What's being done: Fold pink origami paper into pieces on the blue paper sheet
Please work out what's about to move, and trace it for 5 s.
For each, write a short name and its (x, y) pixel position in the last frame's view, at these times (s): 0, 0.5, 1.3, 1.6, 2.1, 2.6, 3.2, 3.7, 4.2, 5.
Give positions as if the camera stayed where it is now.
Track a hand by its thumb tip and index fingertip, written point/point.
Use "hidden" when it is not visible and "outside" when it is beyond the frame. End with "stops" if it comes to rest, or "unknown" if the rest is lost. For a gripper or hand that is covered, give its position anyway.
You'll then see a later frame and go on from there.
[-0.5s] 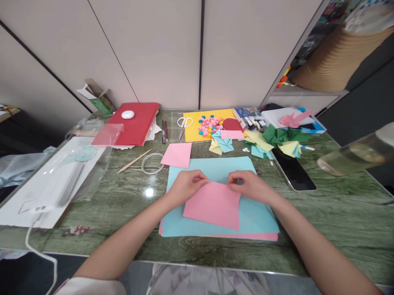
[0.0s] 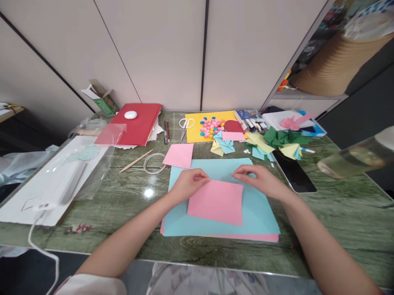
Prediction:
pink origami paper sheet: (216, 202) (219, 220) (224, 209) (222, 214) (219, 210) (213, 194) (220, 217) (224, 203) (229, 196) (220, 212)
left hand: (208, 178)/(208, 181) (211, 197)/(215, 200) (210, 183)/(210, 181) (214, 192)/(213, 195) (212, 187)/(212, 190) (203, 177)/(203, 179) (212, 192)/(214, 194) (204, 187)/(207, 191) (198, 169)/(200, 170) (212, 193)/(213, 194)
right hand: (237, 177)/(235, 180) (222, 197)/(224, 202) (232, 187)/(233, 193) (223, 191)/(221, 193) (231, 189)/(231, 193) (248, 178)/(248, 181) (221, 192)/(224, 196) (228, 185)/(230, 189) (237, 178)/(238, 182) (232, 191)/(233, 195)

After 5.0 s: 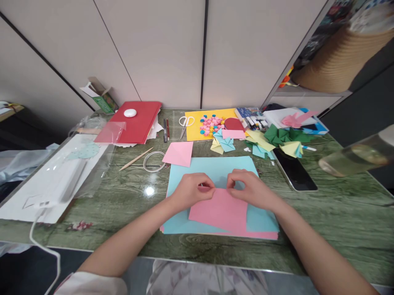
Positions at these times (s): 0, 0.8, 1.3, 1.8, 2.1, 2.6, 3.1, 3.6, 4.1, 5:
pink origami paper sheet: (220, 210) (219, 199) (214, 213) (232, 191) (221, 204) (219, 186) (209, 215) (219, 219) (217, 232) (220, 232)
left hand: (211, 191)/(213, 192) (207, 181)/(208, 183) (210, 192)/(213, 194) (195, 172)/(197, 173) (211, 186)/(210, 172) (208, 179)/(207, 169) (217, 189)/(225, 176) (215, 183)/(208, 186) (218, 193)/(217, 197) (221, 196)/(220, 200)
right hand: (232, 189)/(232, 193) (229, 181)/(230, 185) (217, 190)/(220, 194) (241, 174)/(243, 177) (229, 183)/(231, 186) (235, 173)/(236, 167) (224, 185)/(224, 186) (232, 179)/(235, 183) (228, 193)/(221, 195) (225, 195)/(226, 200)

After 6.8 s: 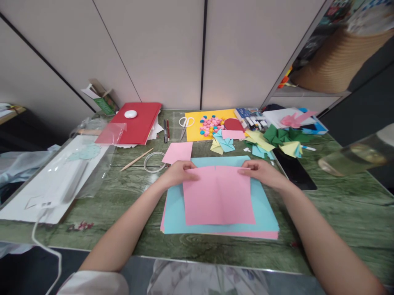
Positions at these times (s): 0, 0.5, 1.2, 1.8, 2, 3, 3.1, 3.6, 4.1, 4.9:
pink origami paper sheet: (217, 196) (202, 190) (204, 173) (204, 170) (203, 168) (202, 160) (202, 159) (200, 158) (200, 159) (197, 149)
pink paper half-sheet: hidden (233, 189) (236, 174) (236, 172) (235, 170) (232, 162) (234, 158) (236, 159) (235, 158) (241, 148)
left hand: (200, 178)/(198, 174) (197, 174)/(194, 171) (190, 162)/(192, 159) (197, 166)/(200, 158) (197, 165)/(197, 155) (197, 164)/(196, 152) (196, 164)/(196, 153) (194, 163)/(194, 153) (194, 161)/(195, 157) (196, 165)/(194, 148)
right hand: (239, 172)/(243, 176) (241, 168)/(246, 173) (246, 161)/(245, 158) (246, 158)/(246, 160) (245, 159)/(249, 164) (242, 161)/(244, 160) (244, 160)/(246, 160) (248, 156)/(251, 158) (248, 155)/(251, 156) (250, 157)/(253, 156)

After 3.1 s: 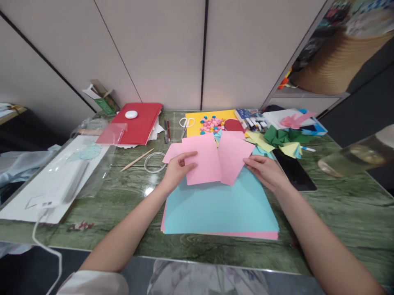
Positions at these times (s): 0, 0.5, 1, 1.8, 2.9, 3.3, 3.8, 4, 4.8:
pink origami paper sheet: (202, 159) (200, 158) (200, 159) (197, 150) (194, 151) (211, 160) (230, 189) (228, 190) (221, 193)
pink paper half-sheet: (235, 159) (236, 160) (235, 158) (241, 149) (243, 146) (275, 141) stops
left hand: (197, 164)/(196, 154) (195, 163)/(195, 154) (194, 162)/(196, 157) (196, 165)/(195, 149) (192, 163)/(192, 150) (208, 175)/(207, 161) (208, 199)/(213, 194) (211, 200)/(212, 183) (208, 195)/(212, 180)
right hand: (244, 160)/(246, 161) (248, 157)/(251, 159) (248, 156)/(251, 157) (250, 158)/(253, 156) (250, 160)/(251, 151) (257, 153)/(249, 157) (236, 175)/(234, 169) (237, 180)/(236, 172) (227, 203)/(217, 193)

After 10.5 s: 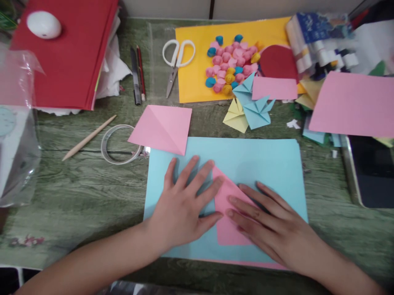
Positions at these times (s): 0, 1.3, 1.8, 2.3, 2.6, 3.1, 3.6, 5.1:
left hand: (221, 212)/(222, 180) (222, 214)/(222, 179) (218, 204)/(222, 178) (219, 207)/(221, 178) (220, 208)/(222, 178) (221, 210)/(222, 178) (220, 210)/(222, 178) (219, 206)/(218, 173)

